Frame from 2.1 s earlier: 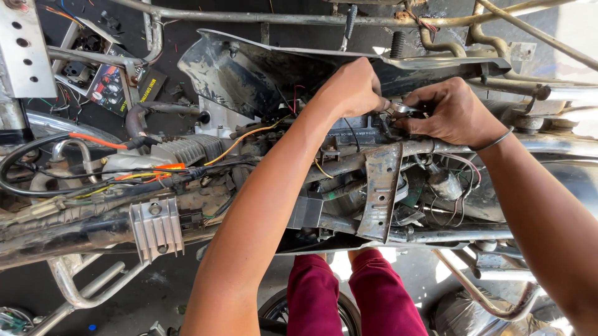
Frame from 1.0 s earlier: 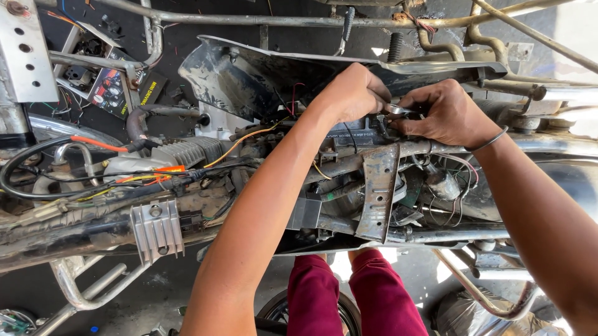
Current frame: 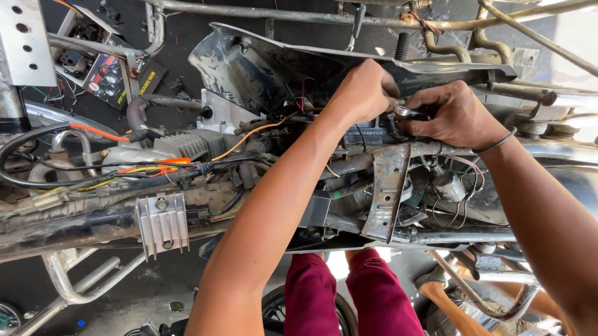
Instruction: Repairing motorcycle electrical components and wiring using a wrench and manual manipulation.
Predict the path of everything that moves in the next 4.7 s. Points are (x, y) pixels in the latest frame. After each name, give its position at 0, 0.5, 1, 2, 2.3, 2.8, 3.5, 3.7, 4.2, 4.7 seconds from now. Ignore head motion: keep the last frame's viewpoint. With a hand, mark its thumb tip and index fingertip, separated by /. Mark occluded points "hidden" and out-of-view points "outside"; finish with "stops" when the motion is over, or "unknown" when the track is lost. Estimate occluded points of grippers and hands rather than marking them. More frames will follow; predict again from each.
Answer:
small silver wrench: (407, 113) (404, 116) (405, 113) (406, 113) (404, 111) (400, 111) (394, 97) (398, 109) (410, 119) (409, 113)
left hand: (392, 102)/(398, 99) (395, 106)/(395, 95) (401, 105)/(395, 104) (381, 106)/(399, 106) (377, 106)/(386, 114) (382, 116)/(386, 113) (384, 119)/(378, 120) (384, 118)/(382, 116) (389, 109)/(391, 113) (392, 112)/(388, 112)
right hand: (400, 125)/(408, 122) (400, 128)/(408, 123) (400, 125)/(405, 120) (398, 124)/(407, 119) (396, 126)/(404, 124) (396, 124)/(399, 114) (391, 117)/(396, 104) (392, 121)/(398, 111) (394, 124)/(409, 118) (388, 121)/(406, 116)

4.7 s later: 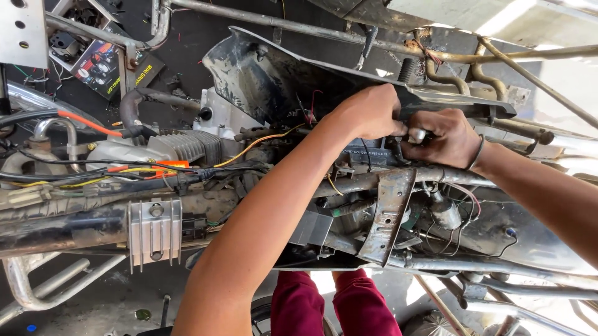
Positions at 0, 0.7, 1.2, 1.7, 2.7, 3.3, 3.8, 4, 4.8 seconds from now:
small silver wrench: (416, 136) (409, 135) (403, 139) (402, 146) (409, 134) (412, 129) stops
left hand: (399, 134)/(394, 133) (384, 130)/(383, 128) (385, 140)/(378, 135) (380, 139)/(375, 136) (395, 126)/(384, 134) (402, 128)/(392, 128) (396, 129)/(388, 130) (393, 126)/(382, 132) (393, 130)/(383, 136)

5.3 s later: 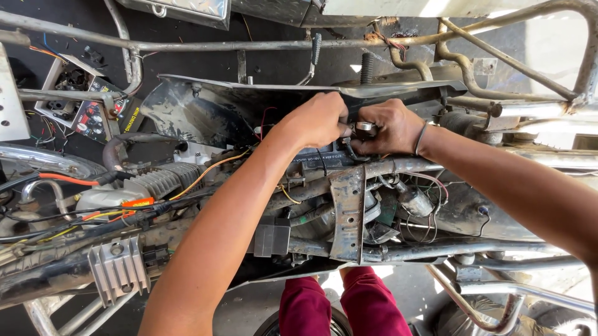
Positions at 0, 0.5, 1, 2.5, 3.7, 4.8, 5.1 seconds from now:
small silver wrench: (364, 127) (362, 126) (358, 124) (352, 134) (330, 147) (399, 124) (390, 124)
left hand: (348, 130)/(339, 138) (333, 129)/(332, 139) (341, 147)/(346, 132) (341, 142)/(340, 142) (343, 140)/(331, 146) (343, 146)/(348, 118) (344, 147)/(351, 129)
right hand: (352, 140)/(364, 133) (352, 139)/(366, 131) (349, 139)/(367, 128) (377, 134)/(382, 139) (331, 145)/(327, 139) (400, 119)/(394, 116) (384, 115)/(383, 124)

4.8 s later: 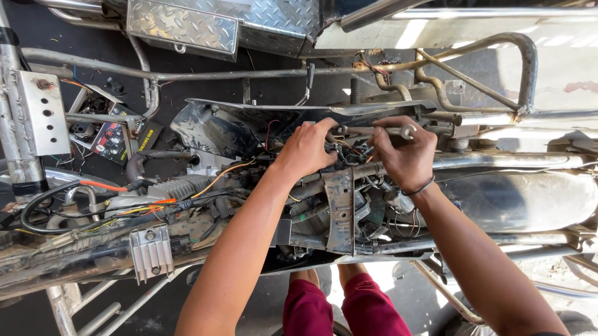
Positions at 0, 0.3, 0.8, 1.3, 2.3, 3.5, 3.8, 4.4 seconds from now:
small silver wrench: (376, 132) (369, 132) (353, 147) (367, 139) (372, 139) (331, 152) (345, 147) (312, 155)
left hand: (334, 154)/(337, 130) (334, 154)/(339, 139) (333, 152)/(337, 147) (335, 154)/(336, 151) (335, 155)/(333, 154) (336, 152)/(324, 154) (338, 159)/(329, 154) (335, 152)/(330, 150)
right hand: (376, 127)/(371, 126) (363, 125)/(363, 132) (340, 145)/(342, 145) (364, 134)/(362, 136) (392, 128)/(380, 133) (322, 155)/(321, 147) (329, 152)/(330, 146) (308, 152)/(312, 149)

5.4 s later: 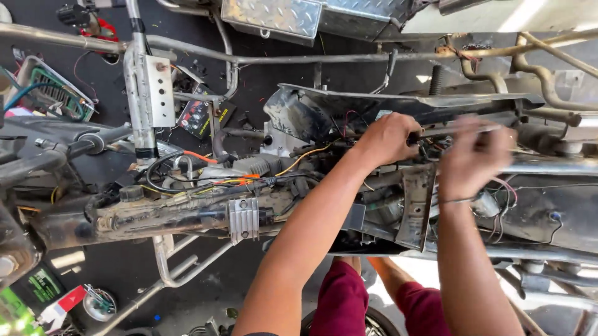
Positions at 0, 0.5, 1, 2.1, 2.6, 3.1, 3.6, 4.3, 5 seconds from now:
small silver wrench: (453, 132) (452, 132) (457, 137) (448, 131) (454, 132) (457, 130) (449, 128) (468, 132) (472, 133)
right hand: (478, 118)/(465, 126) (477, 124)/(465, 131) (477, 128)/(470, 136) (457, 117)/(451, 129) (479, 120)/(462, 130) (483, 119)/(474, 127) (446, 122)/(450, 123) (472, 136)/(470, 131) (464, 132)/(469, 129)

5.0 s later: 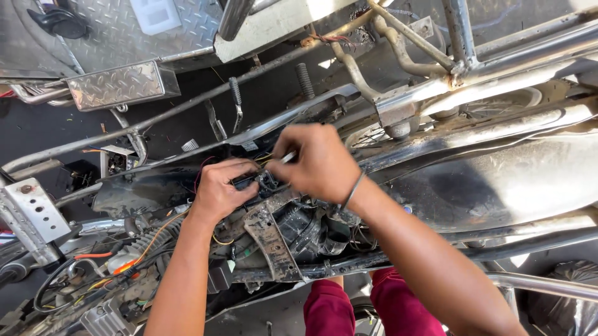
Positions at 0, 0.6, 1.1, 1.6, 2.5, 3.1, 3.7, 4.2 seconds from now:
small silver wrench: (281, 161) (281, 157) (208, 205) (210, 168) (232, 172) (245, 171) (288, 144) (292, 145)
left hand: (263, 181)/(260, 170) (262, 181)/(260, 171) (246, 190)/(242, 183) (256, 183)/(248, 181) (253, 182)/(251, 174) (257, 183)/(246, 174) (265, 183)/(251, 176) (264, 185)/(250, 170)
right hand: (272, 164)/(276, 159) (281, 149)/(280, 151) (219, 202)/(215, 192) (218, 170)/(217, 164) (231, 179)/(234, 174) (245, 174)/(254, 176) (264, 170)/(273, 164) (274, 174)/(280, 171)

